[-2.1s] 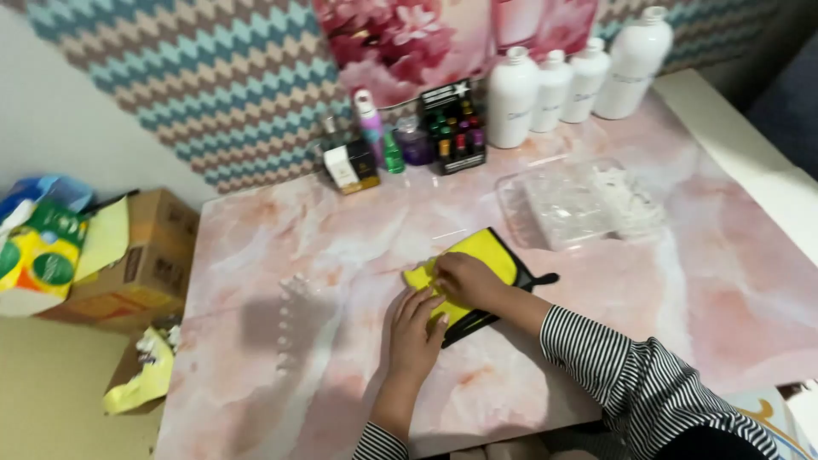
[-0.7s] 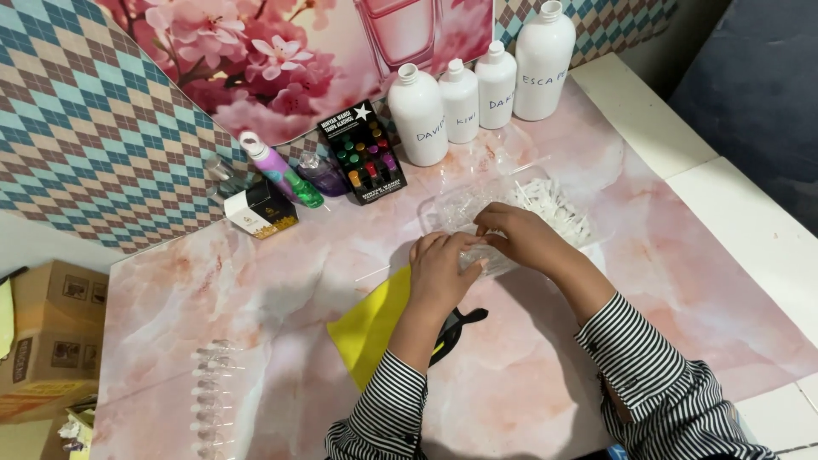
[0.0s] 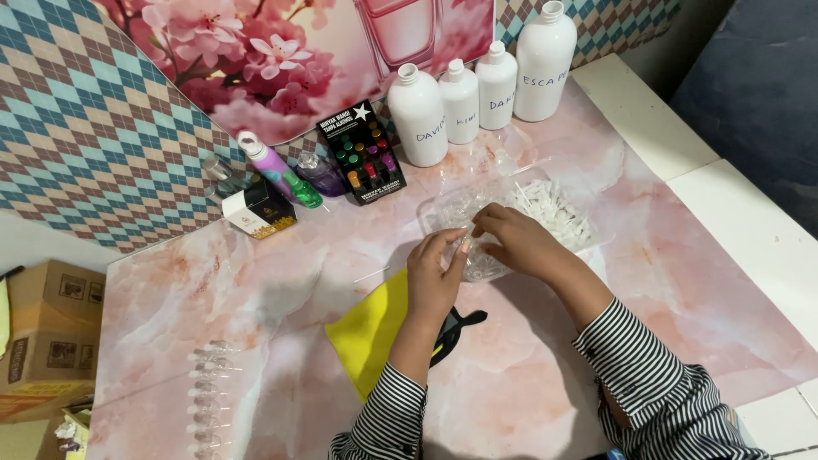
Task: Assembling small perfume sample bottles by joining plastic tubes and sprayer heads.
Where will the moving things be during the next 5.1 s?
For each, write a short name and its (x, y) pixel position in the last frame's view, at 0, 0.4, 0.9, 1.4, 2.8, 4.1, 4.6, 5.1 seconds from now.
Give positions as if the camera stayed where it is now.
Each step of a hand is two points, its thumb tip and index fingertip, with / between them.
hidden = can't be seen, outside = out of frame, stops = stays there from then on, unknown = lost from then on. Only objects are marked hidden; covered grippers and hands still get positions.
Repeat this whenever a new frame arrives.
yellow cloth with black trim: (382, 328) (382, 328) (382, 328) (382, 328) (382, 328) (397, 339) (422, 361) (422, 357)
small clear sample vial: hidden hidden hidden hidden hidden (396, 309) (372, 307) (339, 265)
thin white stick: (371, 275) (371, 275) (371, 275) (371, 275) (371, 275) (371, 275) (371, 275) (387, 251)
left hand: (463, 248)/(466, 230) (468, 255)/(467, 239) (487, 270)/(483, 255) (490, 266)/(486, 253) (469, 260)/(464, 247) (400, 309)/(395, 297) (379, 303)/(376, 289) (325, 267)/(336, 260)
right hand: (483, 251)/(479, 242) (480, 235)/(477, 224) (487, 245)/(488, 239) (529, 256)/(513, 244) (518, 219)/(511, 210) (400, 281)/(397, 274) (401, 292)/(380, 267) (387, 260)/(379, 255)

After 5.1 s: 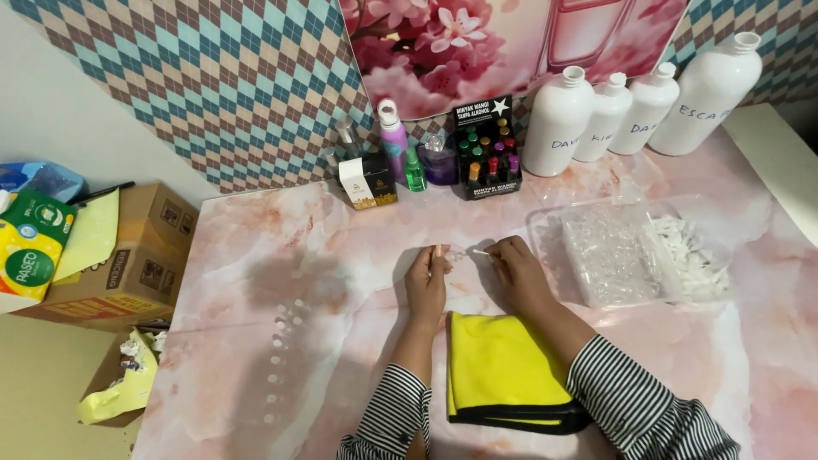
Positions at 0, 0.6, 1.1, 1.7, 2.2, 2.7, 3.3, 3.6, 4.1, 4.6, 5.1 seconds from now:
small clear sample vial: (451, 253) (450, 251) (466, 255) (461, 258) (462, 255) (467, 258) stops
left hand: (438, 252)/(447, 248) (439, 247)/(447, 243) (470, 263)/(462, 248) (472, 265)/(464, 249) (469, 259)/(459, 248) (461, 253)/(464, 274) (462, 253)/(464, 276) (462, 253)/(464, 276) (462, 254)/(465, 278) (462, 254)/(465, 278) (465, 257)/(464, 256)
right hand: (494, 260)/(487, 253) (487, 260)/(481, 257) (493, 249)/(499, 241) (493, 248)/(491, 241) (496, 245)/(501, 240) (495, 246)/(501, 237) (494, 249)/(503, 238) (494, 251)/(505, 238) (496, 251)/(508, 236) (492, 250)/(503, 240) (485, 253)/(494, 249)

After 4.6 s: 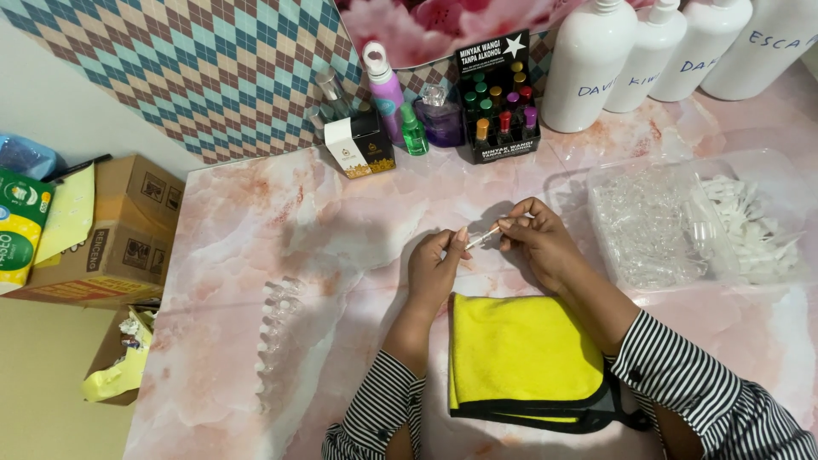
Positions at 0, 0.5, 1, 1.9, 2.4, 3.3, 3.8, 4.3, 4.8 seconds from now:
left hand: (465, 230)/(469, 258) (469, 234)/(469, 232) (480, 244)/(471, 229) (479, 245)/(472, 231) (481, 245)/(472, 230) (466, 232)/(472, 234) (491, 255)/(478, 230) stops
right hand: (502, 224)/(515, 211) (494, 228)/(505, 222) (498, 226)/(510, 225) (499, 221)/(514, 224) (495, 227)/(509, 233) (497, 224)/(510, 228) stops

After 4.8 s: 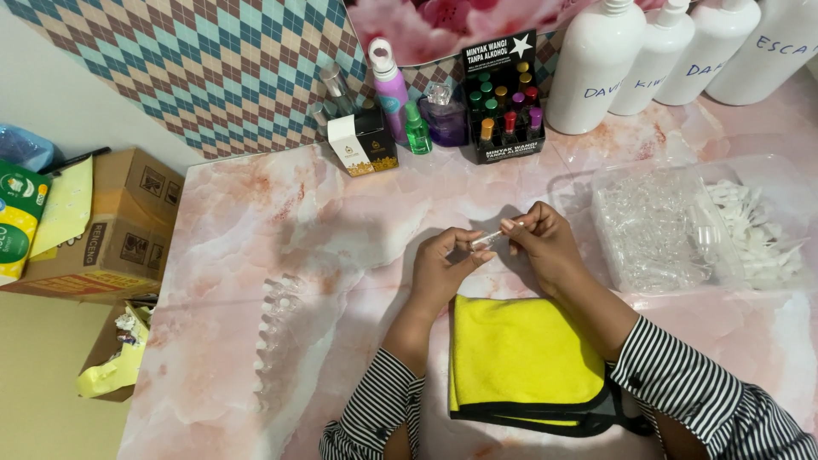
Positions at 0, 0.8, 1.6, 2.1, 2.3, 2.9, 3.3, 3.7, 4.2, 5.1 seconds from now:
left hand: (492, 253)/(482, 235) (488, 247)/(478, 229) (489, 253)/(483, 235) (488, 250)/(482, 232) (487, 248)/(482, 232) (472, 234)/(478, 253) (472, 232)/(476, 254) (487, 249)/(479, 231) stops
right hand: (505, 221)/(518, 227) (517, 214)/(531, 221) (500, 225)/(517, 230) (508, 221)/(523, 228) (516, 216)/(530, 221) (506, 218)/(520, 223) (498, 229)/(516, 231) (506, 218)/(521, 224) (515, 211)/(530, 214) (504, 223)/(523, 226)

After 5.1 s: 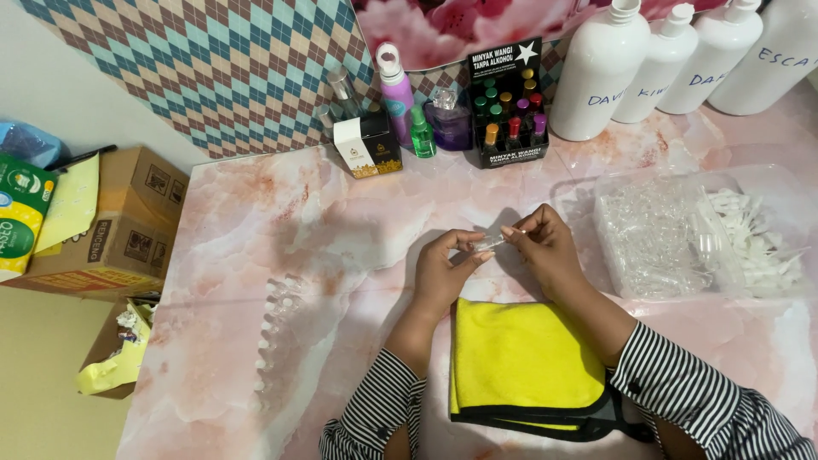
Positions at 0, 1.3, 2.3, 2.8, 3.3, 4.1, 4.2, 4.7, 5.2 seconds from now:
small clear sample vial: (483, 243) (485, 244) (484, 243) (485, 242) (484, 242) (484, 243) (487, 242) (479, 239) (467, 229)
thin white stick: (500, 239) (503, 241) (504, 235) (502, 238) (502, 240) (502, 236) (503, 235) (499, 238) (513, 226)
left hand: (488, 253)/(483, 235) (490, 254)/(483, 237) (489, 251)/(482, 236) (490, 251)/(481, 237) (488, 249)/(481, 236) (489, 251)/(481, 236) (493, 255)/(484, 242) (487, 248)/(480, 233) (467, 233)/(462, 211)
right hand: (507, 227)/(525, 231) (509, 223)/(529, 230) (515, 220)/(531, 228) (508, 223)/(528, 229) (508, 226)/(527, 230) (509, 224)/(527, 230) (510, 223)/(530, 228) (506, 225)/(525, 231) (525, 209)/(541, 218)

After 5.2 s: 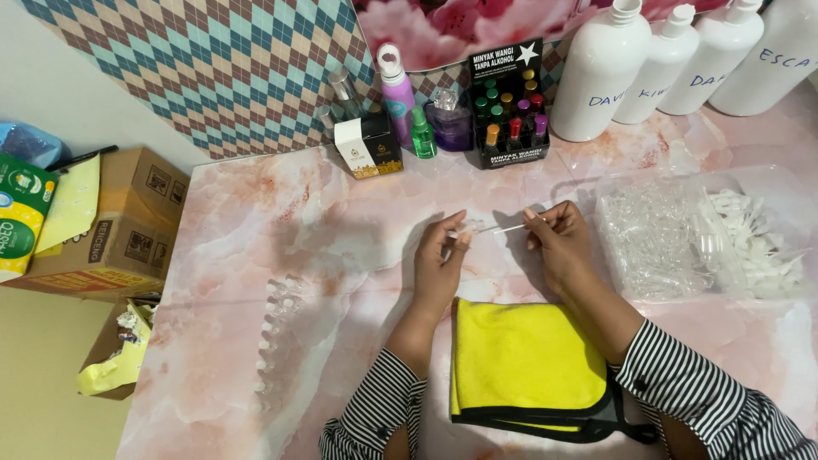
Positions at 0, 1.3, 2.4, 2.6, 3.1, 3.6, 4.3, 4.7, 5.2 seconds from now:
yellow cloth with black trim: (529, 363) (521, 321) (526, 313) stops
small clear sample vial: (468, 230) (464, 229) (479, 244) (478, 246) (476, 236) (476, 235) (481, 239) stops
left hand: (468, 234)/(463, 212) (462, 235)/(461, 221) (486, 246)/(473, 243) (490, 243)/(479, 241) (482, 241)/(476, 229) (486, 242)/(475, 231) (491, 250)/(477, 238) stops
right hand: (526, 210)/(542, 219) (498, 262)/(502, 256) (488, 267)/(489, 265) (489, 269)/(490, 267) (501, 254)/(498, 243) (496, 248)/(495, 237) stops

